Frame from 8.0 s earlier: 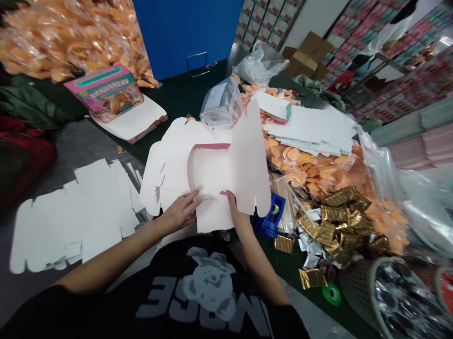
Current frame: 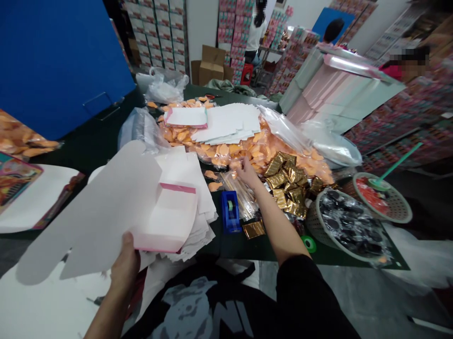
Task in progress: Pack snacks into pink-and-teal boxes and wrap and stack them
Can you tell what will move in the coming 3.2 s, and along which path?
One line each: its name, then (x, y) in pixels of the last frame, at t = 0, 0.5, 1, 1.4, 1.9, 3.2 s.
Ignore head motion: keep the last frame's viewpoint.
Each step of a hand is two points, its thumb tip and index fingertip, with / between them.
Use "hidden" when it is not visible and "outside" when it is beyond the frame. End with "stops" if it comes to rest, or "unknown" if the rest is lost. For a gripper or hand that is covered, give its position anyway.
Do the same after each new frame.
clear bag of orange snacks: hidden hidden (249, 168) (251, 168) (217, 181) (211, 175)
left hand: (129, 230)/(131, 248) (131, 230)/(130, 247) (132, 231)/(130, 246) (130, 231)/(128, 247) (132, 231)/(134, 244) (136, 234)/(139, 237)
right hand: (238, 165)/(238, 158) (240, 168)/(246, 162) (248, 169)/(251, 170) (244, 170)/(249, 164) (214, 187)/(215, 178) (203, 182)/(206, 175)

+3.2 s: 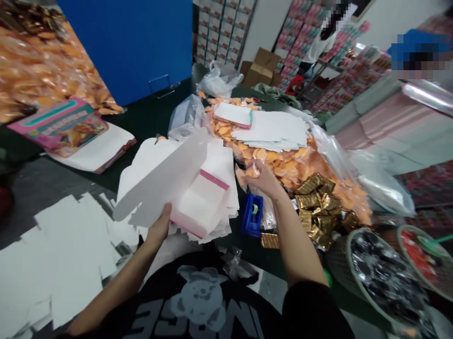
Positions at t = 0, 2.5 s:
clear bag of orange snacks: (248, 173) (184, 212)
left hand: (169, 203)/(167, 207) (164, 194)/(164, 194)
right hand: (240, 177)/(243, 171) (198, 201)/(198, 203)

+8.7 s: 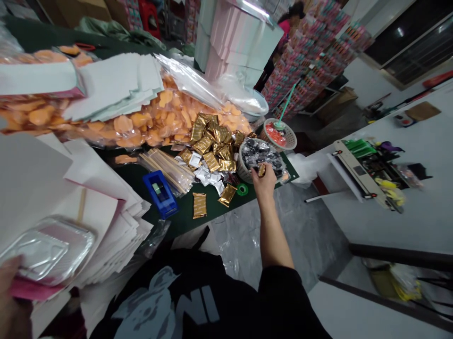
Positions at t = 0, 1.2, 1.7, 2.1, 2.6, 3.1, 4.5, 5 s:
pink-and-teal cardboard box: hidden hidden hidden hidden (46, 243) (20, 246) (83, 246) (14, 255)
gold foil packet: (262, 170) (225, 184) (212, 186) (167, 193) (43, 231) (60, 232) hidden hidden
small silver sachet: hidden (217, 180) (199, 172) (152, 185) hidden hidden hidden hidden
right hand: (252, 167)/(258, 164) (216, 186)/(221, 177) (208, 177)/(212, 169) (156, 183)/(162, 168) (58, 231)/(44, 196) unknown

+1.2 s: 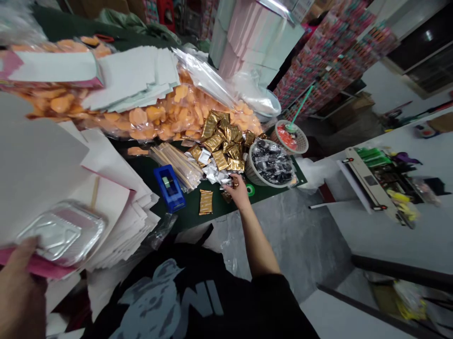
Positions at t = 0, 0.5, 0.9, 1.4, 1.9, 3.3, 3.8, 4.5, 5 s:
pink-and-teal cardboard box: hidden hidden hidden (61, 225) (40, 226) (95, 232) (35, 234) (12, 226) outside
gold foil packet: (233, 184) (221, 184) (178, 188) (61, 214) (75, 217) hidden hidden hidden hidden
small silver sachet: (224, 179) (209, 170) (163, 178) hidden hidden hidden hidden hidden hidden
right hand: (224, 185)/(229, 175) (218, 175)/(221, 167) (168, 177)/(173, 163) (73, 216)/(62, 181) unknown

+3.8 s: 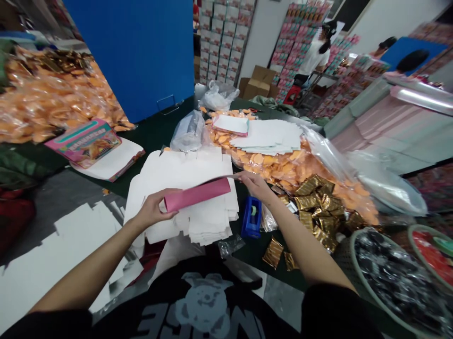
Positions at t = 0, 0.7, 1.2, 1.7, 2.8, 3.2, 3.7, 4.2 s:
pink-and-teal cardboard box: (199, 194) (196, 185) (195, 183) (196, 184) (195, 187) (191, 188) (204, 179) (209, 181)
right hand: (238, 177)/(232, 179) (226, 181)/(222, 173) (220, 187)/(222, 174) (220, 187)/(222, 175) (214, 179)/(206, 173) (214, 195)/(204, 183) (239, 186)/(240, 170) (255, 227)/(253, 231)

